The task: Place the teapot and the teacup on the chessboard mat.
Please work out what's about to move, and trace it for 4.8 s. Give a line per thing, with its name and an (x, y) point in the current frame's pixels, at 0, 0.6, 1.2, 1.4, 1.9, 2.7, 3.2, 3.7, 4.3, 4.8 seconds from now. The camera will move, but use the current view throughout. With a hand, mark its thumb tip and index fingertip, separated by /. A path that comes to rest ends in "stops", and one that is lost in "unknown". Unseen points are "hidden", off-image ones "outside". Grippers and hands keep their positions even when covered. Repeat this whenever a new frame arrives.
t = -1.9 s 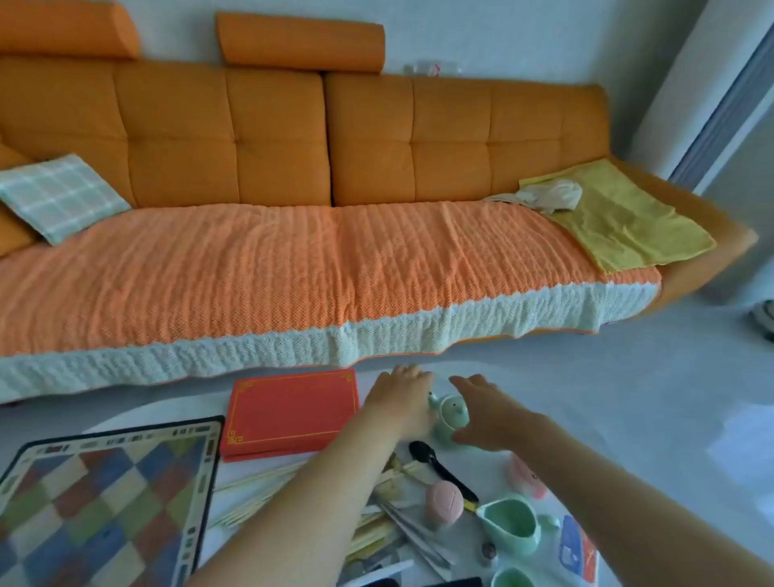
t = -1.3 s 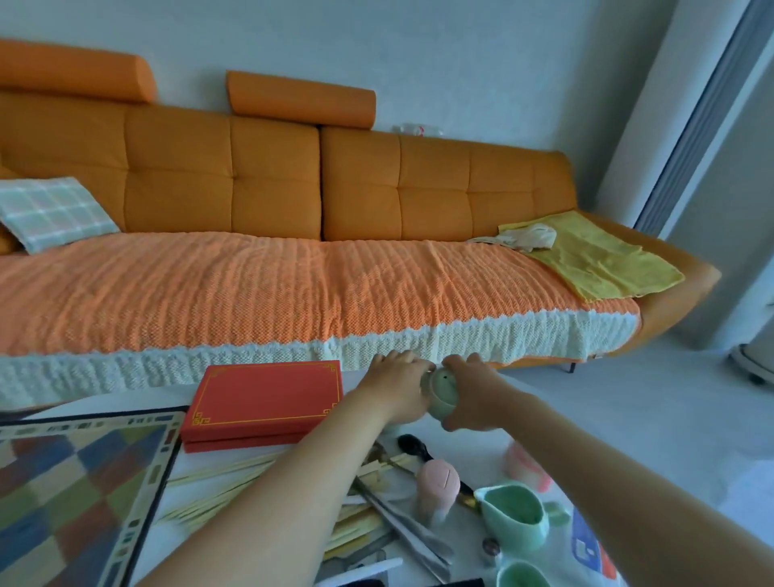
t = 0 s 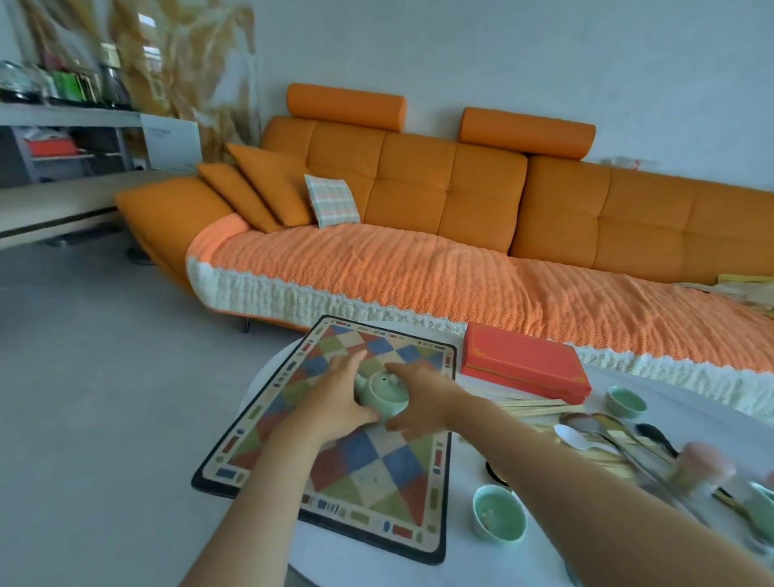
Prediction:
green ceramic teapot: (383, 393) (372, 356) (346, 335) (344, 334) (344, 334) (344, 334) (344, 334) (344, 334) (344, 334) (365, 340)
green ceramic pitcher: (762, 508) (762, 508) (762, 508) (762, 508) (762, 508) (766, 507) (751, 438) (513, 388) (413, 382) (407, 361)
left hand: (382, 412)/(367, 350) (360, 407)/(337, 370) (357, 392)/(343, 357) (389, 373)/(380, 356) (630, 425)/(617, 402) (757, 501)/(756, 449) (754, 418)/(754, 407) (501, 375)/(503, 363) (371, 349)/(384, 335) (354, 338)/(372, 317)
right hand: (386, 426)/(387, 361) (364, 376)/(383, 338) (338, 345)/(362, 306) (378, 342)/(387, 317) (635, 406)/(621, 386) (772, 539)/(760, 458) (753, 452)/(749, 381) (501, 411)/(515, 372) (407, 398)/(416, 357) (404, 371)/(407, 334)

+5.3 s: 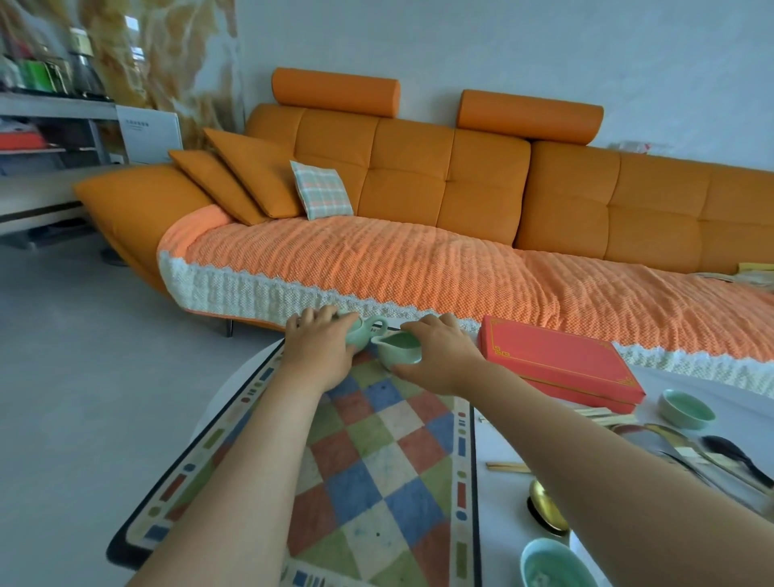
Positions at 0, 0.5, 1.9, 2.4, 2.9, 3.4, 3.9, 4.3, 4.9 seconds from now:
green ceramic teapot: (358, 332) (338, 333) stops
green teacup: (556, 566) (556, 566) (523, 494) (374, 444) (345, 406) (319, 372) (316, 365) stops
green teacup: hidden hidden (627, 532) (453, 468) (406, 425) (379, 389) (369, 380) stops
left hand: (357, 336)/(358, 304) (416, 338)/(426, 325) (574, 547)/(555, 467) (396, 463)/(384, 426) (366, 419)/(342, 378) (331, 386)/(318, 360) (330, 381)/(302, 340) (552, 435)/(534, 400) outside
right hand: (389, 359)/(401, 322) (442, 372)/(439, 337) outside/(594, 505) (435, 493)/(426, 427) (392, 451)/(404, 379) (368, 406)/(390, 365) (375, 406)/(392, 356) (569, 471)/(549, 449) outside

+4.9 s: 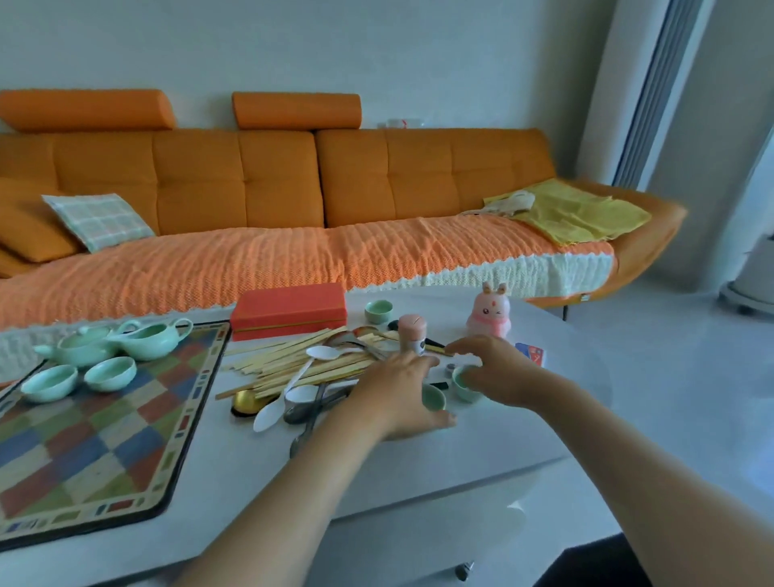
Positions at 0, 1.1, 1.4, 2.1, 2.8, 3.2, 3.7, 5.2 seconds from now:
green teacup: (432, 398) (194, 388) (118, 417) (37, 416) (11, 418) stops
green teacup: (467, 382) (252, 382) (181, 396) (109, 408) (78, 411) stops
green teacup: (379, 311) (379, 311) (379, 311) (379, 311) (379, 311) (379, 311) (379, 311) (216, 362)
left hand: (456, 412)/(439, 355) (214, 400)/(211, 361) (133, 429)/(132, 388) (59, 417)/(50, 402) (26, 416)/(10, 401) (129, 357)/(127, 341) (358, 299)/(352, 278) (228, 380)/(221, 341)
right hand: (467, 371)/(447, 350) (231, 398)/(228, 363) (156, 416)/(157, 376) (71, 428)/(109, 384) (45, 437)/(82, 393) (169, 374)/(179, 358) (374, 287)/(372, 274) (218, 381)/(212, 353)

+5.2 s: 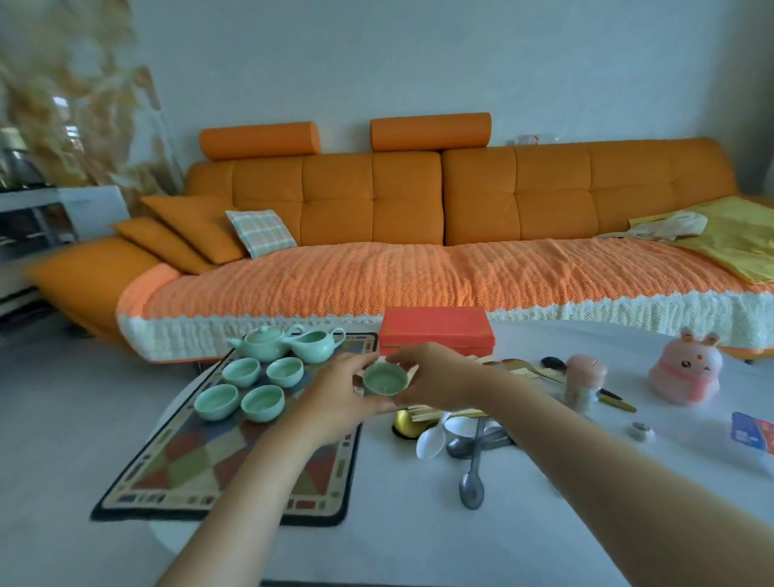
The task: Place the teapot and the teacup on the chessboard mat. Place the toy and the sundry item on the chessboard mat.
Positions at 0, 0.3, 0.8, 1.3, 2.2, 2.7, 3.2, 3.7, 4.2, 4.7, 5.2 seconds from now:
green teacup: (385, 380) (326, 426) (298, 438) (206, 449) (200, 448) stops
pink-lidded toothpick holder: (583, 382) (583, 382) (583, 382) (583, 382) (583, 382) (543, 366) (502, 349) (392, 353) (348, 341) (350, 336) (351, 333)
left hand: (400, 402)/(395, 361) (330, 451)/(331, 395) (303, 459)/(296, 433) (208, 465)/(196, 456) (411, 386)/(405, 361) (561, 389)/(553, 351) (512, 372)/(499, 334) (387, 371)/(382, 333) (315, 343)/(316, 315) (324, 334)/(316, 314) (498, 335)/(491, 311)
right hand: (389, 401)/(380, 371) (323, 450)/(322, 412) (298, 465)/(291, 439) (202, 468)/(208, 457) (434, 385)/(417, 379) (575, 378)/(564, 361) (487, 357)/(500, 320) (379, 365)/(389, 339) (340, 346)/(348, 327) (352, 344)/(357, 305) (531, 337)/(519, 318)

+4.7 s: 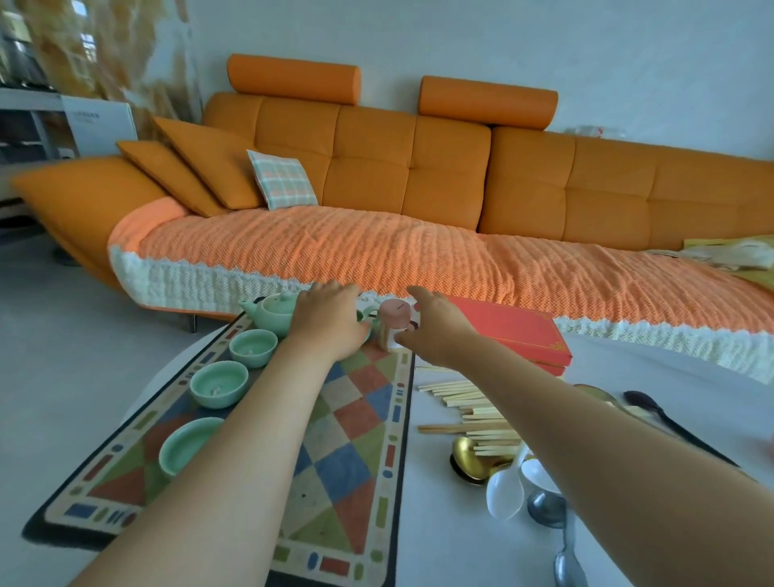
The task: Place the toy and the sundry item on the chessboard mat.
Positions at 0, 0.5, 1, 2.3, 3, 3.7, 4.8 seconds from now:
pink bunny toy: outside outside outside (467, 368) (374, 373) (366, 349) (365, 344)
left hand: (366, 315)/(358, 288) (618, 364)/(605, 328) outside (524, 389)/(490, 333) (341, 380)/(344, 329) (355, 352)/(351, 337) (753, 514)/(751, 460)
right hand: (399, 335)/(410, 286) (664, 374)/(647, 345) outside (509, 372)/(499, 334) (369, 405)/(388, 342) (376, 378)/(401, 328) (766, 504)/(746, 477)

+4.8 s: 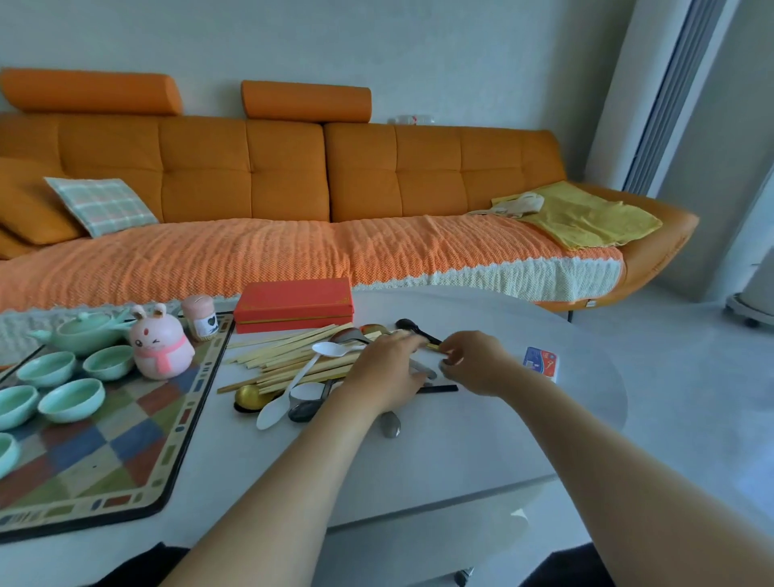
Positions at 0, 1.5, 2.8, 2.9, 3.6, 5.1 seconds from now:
clear box with blue-red label: (541, 364) (339, 350) (132, 411) (131, 411) hidden (126, 418)
small round silver item: hidden (286, 359) (74, 440) (71, 438) hidden (61, 456)
left hand: (425, 370)/(429, 339) (290, 362)/(304, 351) (69, 434)/(65, 428) (68, 436)/(70, 424) (168, 348)/(178, 334) (264, 309)/(241, 275)
right hand: (443, 363)/(440, 351) (328, 375)/(326, 329) (106, 438)/(121, 393) (102, 437)/(119, 392) (223, 348)/(223, 328) (285, 306)/(302, 280)

